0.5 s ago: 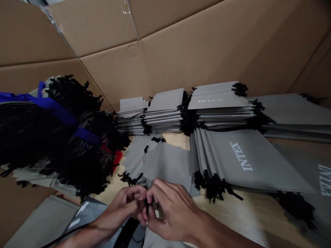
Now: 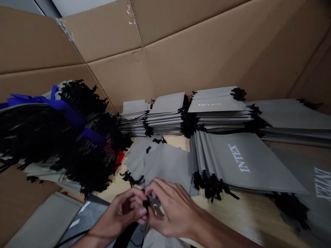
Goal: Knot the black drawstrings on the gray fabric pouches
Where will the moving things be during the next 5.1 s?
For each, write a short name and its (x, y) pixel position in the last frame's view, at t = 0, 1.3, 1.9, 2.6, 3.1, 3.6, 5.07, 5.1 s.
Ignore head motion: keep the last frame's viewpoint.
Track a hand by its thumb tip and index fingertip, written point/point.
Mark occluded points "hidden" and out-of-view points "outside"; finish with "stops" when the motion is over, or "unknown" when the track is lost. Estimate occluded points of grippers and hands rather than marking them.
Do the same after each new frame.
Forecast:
left hand: (148, 209)/(146, 203) (142, 213)/(143, 210) (135, 213)/(137, 205) (139, 211)/(142, 207) (140, 209)/(141, 201) (130, 210)/(131, 217) (134, 212)/(137, 222) (134, 212)/(137, 222)
right hand: (151, 212)/(146, 199) (151, 207)/(148, 211) (150, 203)/(147, 208) (153, 207)/(150, 212) (146, 206)/(147, 208) (150, 207)/(151, 215) (149, 211)/(148, 215) (149, 211)/(149, 215)

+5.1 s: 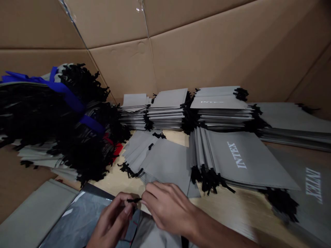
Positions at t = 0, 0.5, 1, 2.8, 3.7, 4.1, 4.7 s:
gray fabric pouch with black drawstring: (167, 164) (167, 165) (168, 163) (168, 162) (170, 158) (163, 160) (161, 158)
left hand: (131, 201)/(133, 210) (128, 197)/(126, 214) (130, 204)/(130, 218) (145, 189)/(145, 174) (151, 157)/(151, 157) (125, 162)/(131, 158) (133, 169)/(132, 165)
right hand: (146, 201)/(145, 205) (149, 205)/(145, 209) (144, 202)/(147, 205) (158, 183)/(154, 183) (163, 180)/(154, 162) (162, 179)/(155, 167) (162, 178)/(156, 168)

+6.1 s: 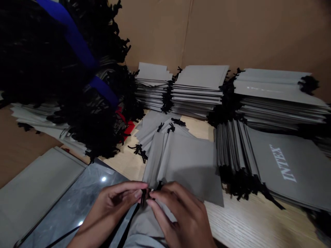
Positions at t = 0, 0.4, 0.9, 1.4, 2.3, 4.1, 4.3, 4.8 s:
left hand: (142, 190)/(145, 184) (147, 196)/(149, 189) (148, 194)/(152, 188) (146, 195)/(151, 190) (148, 194)/(150, 190) unknown

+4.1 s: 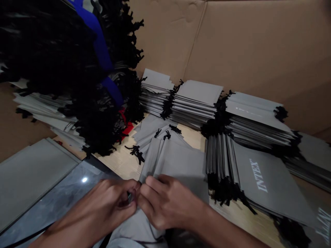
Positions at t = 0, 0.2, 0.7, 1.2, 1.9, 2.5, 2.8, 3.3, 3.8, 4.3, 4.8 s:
right hand: (143, 197)/(141, 200) (143, 196)/(142, 200) (139, 194)/(142, 197) (151, 184)/(149, 190) (149, 186)/(149, 190) (146, 187)/(145, 185) (146, 188)/(144, 187) (149, 190)/(146, 192) (144, 199)/(146, 199) (150, 190)/(146, 191) (146, 190)/(140, 177)

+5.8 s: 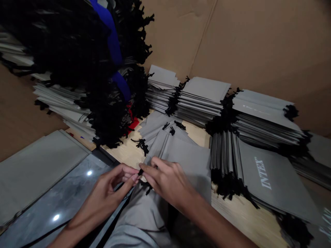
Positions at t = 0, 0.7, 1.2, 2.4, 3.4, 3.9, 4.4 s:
left hand: (141, 176)/(139, 177) (138, 175)/(142, 171) (138, 176)/(140, 170) (138, 177)/(133, 183) (135, 174)/(130, 188) (143, 177)/(146, 173) (138, 179)/(141, 183)
right hand: (144, 174)/(141, 167) (143, 173)/(144, 171) (146, 172)/(149, 177) (146, 173)/(150, 178) (150, 172)/(151, 178) (148, 174)/(150, 178) (146, 178)/(149, 183)

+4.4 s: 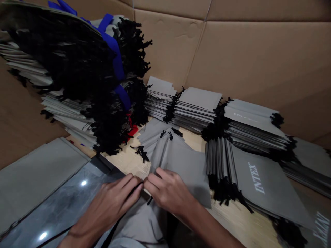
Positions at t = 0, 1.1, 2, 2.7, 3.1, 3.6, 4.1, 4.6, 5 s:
gray fabric pouch with black drawstring: (186, 165) (193, 160) (193, 163) stops
gray fabric pouch with black drawstring: (158, 155) (173, 144) (174, 148) stops
gray fabric pouch with black drawstring: hidden (155, 141) (159, 149) stops
left hand: (137, 185)/(140, 190) (147, 154)/(146, 153) (145, 176)/(144, 170) (144, 174)/(144, 170) (142, 173)/(141, 169) (143, 174)/(141, 167) (144, 176)/(141, 162) (145, 175)/(142, 163) (144, 176)/(143, 164)
right hand: (145, 185)/(148, 190) (158, 164)/(155, 165) (155, 172)/(151, 167) (150, 175)/(148, 176) (150, 174)/(146, 172) (149, 175)/(146, 170) (148, 180)/(145, 176) (150, 181)/(148, 177) (152, 179)/(149, 176)

